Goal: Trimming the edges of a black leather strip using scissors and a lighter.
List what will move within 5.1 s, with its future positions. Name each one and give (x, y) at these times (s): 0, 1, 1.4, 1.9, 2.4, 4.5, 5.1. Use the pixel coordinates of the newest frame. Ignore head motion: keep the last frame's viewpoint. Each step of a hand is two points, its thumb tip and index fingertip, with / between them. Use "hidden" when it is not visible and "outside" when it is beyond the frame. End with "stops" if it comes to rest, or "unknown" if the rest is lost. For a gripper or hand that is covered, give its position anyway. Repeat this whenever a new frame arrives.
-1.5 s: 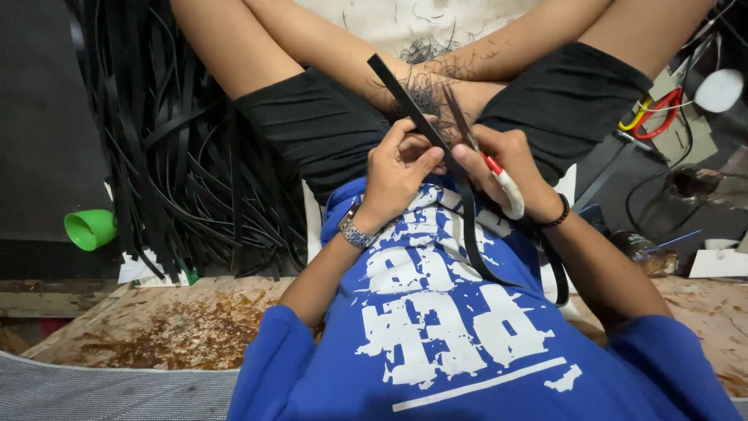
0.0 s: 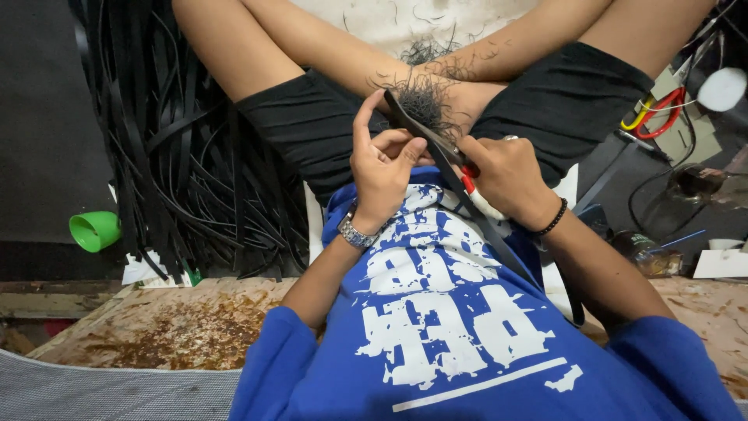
scissors with red and white handles: (460, 174) (491, 162) (461, 172) (461, 174) (527, 109) (518, 142) (518, 142)
black leather strip: (473, 210) (478, 195) (476, 215) (473, 213) (489, 197) hidden hidden
left hand: (421, 140)/(373, 94) (401, 127)/(381, 100) (421, 138)/(406, 122) (423, 144)/(408, 127) (423, 125)/(418, 102) (113, 330)/(125, 348) (260, 32)/(245, 9)
right hand: (463, 165)/(468, 157) (462, 154)/(473, 155) (459, 169)/(465, 158) (448, 168)/(467, 163) (524, 131)/(538, 98) unknown

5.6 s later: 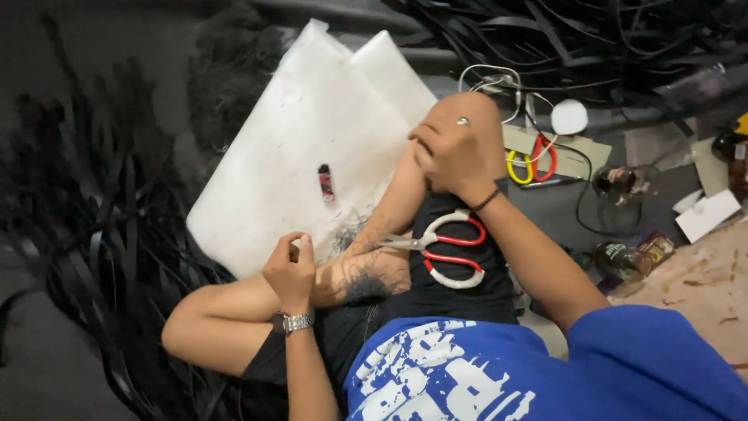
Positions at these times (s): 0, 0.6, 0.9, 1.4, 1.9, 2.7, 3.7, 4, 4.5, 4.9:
black leather strip: hidden hidden hidden (467, 66) (419, 166) (437, 224) (400, 300) (375, 212) (330, 243) (274, 225)
left hand: (306, 236)/(306, 237) (428, 82)/(434, 70) (447, 26)/outside (455, 71)/(452, 65) (405, 149)/(394, 124) (419, 339)/(424, 328) outside (371, 374)/(379, 344) (347, 334)/(349, 322) (316, 305)/(322, 289)
right hand: (418, 141)/(413, 140) (432, 127)/(428, 118) (435, 132)/(432, 116) (455, 120)/(470, 93) (429, 178)/(439, 171) (441, 241)/(425, 229) (409, 233)/(393, 234) (403, 251)/(395, 245) unknown

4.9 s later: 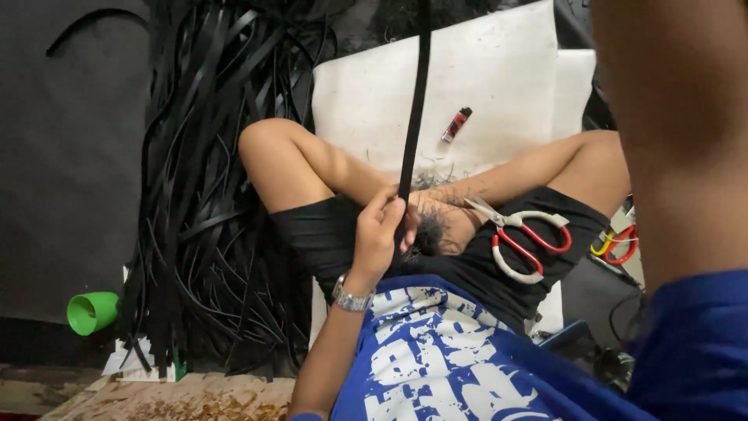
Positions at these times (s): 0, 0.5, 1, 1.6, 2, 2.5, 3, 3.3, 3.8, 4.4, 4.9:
scissors with red and white handles: (520, 235) (520, 235) (520, 235) (516, 224) (521, 260) (480, 291) (479, 289) (477, 289) (478, 289) stops
black leather strip: (417, 105) (417, 168) (433, 195) (419, 203) (415, 203) (419, 211) (418, 215) (416, 216) (419, 219) (434, 223) (428, 221)
left hand: (400, 198)/(410, 190) (418, 169)/(417, 151) (440, 215)/(430, 185) (430, 235)/(416, 201) (431, 238)/(407, 197) (440, 250)/(412, 205) (437, 253)/(408, 208) (434, 253)/(406, 208) (440, 260)/(414, 214) (433, 241)/(420, 204) (438, 246)/(416, 209)

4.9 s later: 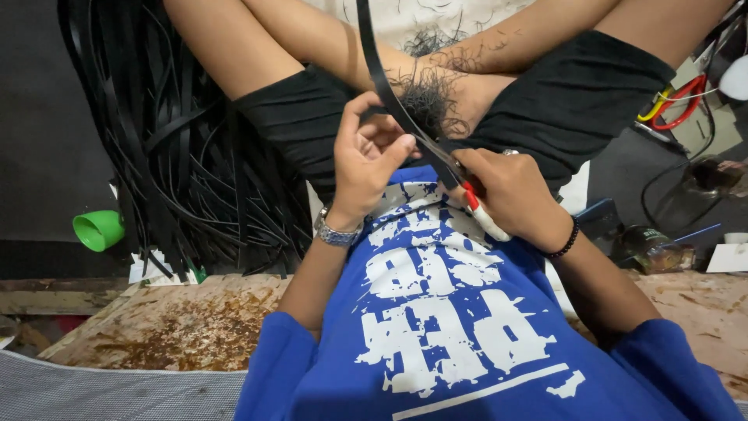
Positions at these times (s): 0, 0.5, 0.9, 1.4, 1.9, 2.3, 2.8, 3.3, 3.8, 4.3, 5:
left hand: (409, 139)/(379, 94) (414, 147)/(384, 103) (416, 150)/(386, 104) (423, 154)/(396, 107) (397, 133)/(387, 101) (404, 136)/(382, 103) (415, 147)/(392, 109) (424, 153)/(401, 114) (399, 132)/(390, 101) (414, 136)/(403, 120) (427, 147)/(408, 120)
right hand: (451, 188)/(452, 164) (444, 188)/(449, 166) (446, 186)/(455, 172) (447, 173)/(459, 168) (445, 183)/(451, 187) (447, 188)/(453, 169) (448, 181)/(463, 172) (447, 177)/(462, 172) (450, 174)/(463, 172) (442, 184)/(464, 175) (450, 183)/(461, 171)

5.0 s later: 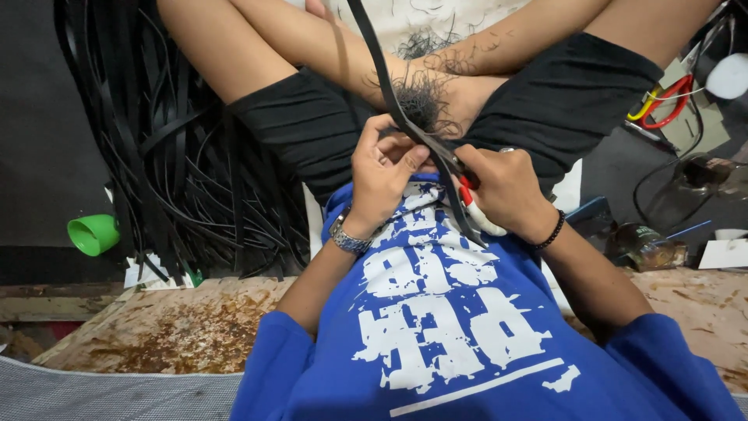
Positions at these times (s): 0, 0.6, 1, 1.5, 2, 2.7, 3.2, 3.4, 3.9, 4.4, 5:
scissors with red and white handles: (462, 180) (461, 177) (479, 173) (485, 183) (471, 187) (480, 184) (477, 184) (473, 184) (467, 182) (466, 179) (480, 184)
black leather strip: (400, 119) (398, 119) (415, 114) (397, 118) (400, 122) (414, 117) (399, 113) (401, 113) (400, 116) (404, 117) (409, 117)
left hand: (425, 147)/(406, 120) (425, 149)/(406, 122) (428, 142)/(418, 116) (410, 134)/(391, 107) (422, 146)/(404, 117) (421, 141)/(411, 113) (417, 135)/(397, 107) (426, 142)/(405, 111) (430, 151)/(413, 122) (437, 156)/(423, 128) (426, 142)/(421, 120)
right hand: (448, 182)/(459, 171) (450, 177)/(463, 168) (451, 167)/(459, 166) (467, 186)/(475, 165) (456, 184)/(471, 176) (450, 177)/(458, 178) (459, 185)/(470, 168) (460, 177)/(475, 171) (462, 177)/(470, 170) (458, 178)/(469, 170) (457, 176)/(461, 177)

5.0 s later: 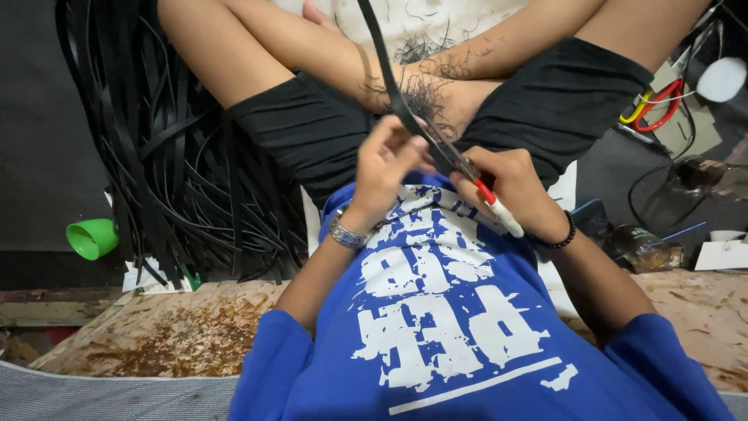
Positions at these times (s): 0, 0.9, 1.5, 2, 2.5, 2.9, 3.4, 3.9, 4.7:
scissors with red and white handles: (478, 184) (465, 183) (483, 173) (490, 184) (465, 182) (463, 180) (478, 179) (498, 171) (463, 177)
black leather strip: (407, 117) (396, 120) (399, 118) (392, 115) (396, 117) (399, 120) (405, 118) (388, 119) (391, 117)
left hand: (423, 142)/(418, 120) (423, 147)/(408, 118) (407, 132)/(391, 101) (389, 117)/(368, 86) (413, 136)/(391, 104) (428, 148)/(408, 116) (398, 122)/(391, 98) (383, 119)/(368, 101) (404, 132)/(390, 118)
right hand: (455, 175)/(459, 177) (454, 181)/(464, 170) (454, 169)/(460, 165) (468, 180)/(474, 167) (449, 175)/(465, 169) (454, 171)/(465, 167) (446, 174)/(455, 178) (471, 163)/(477, 154) (450, 168)/(463, 163)

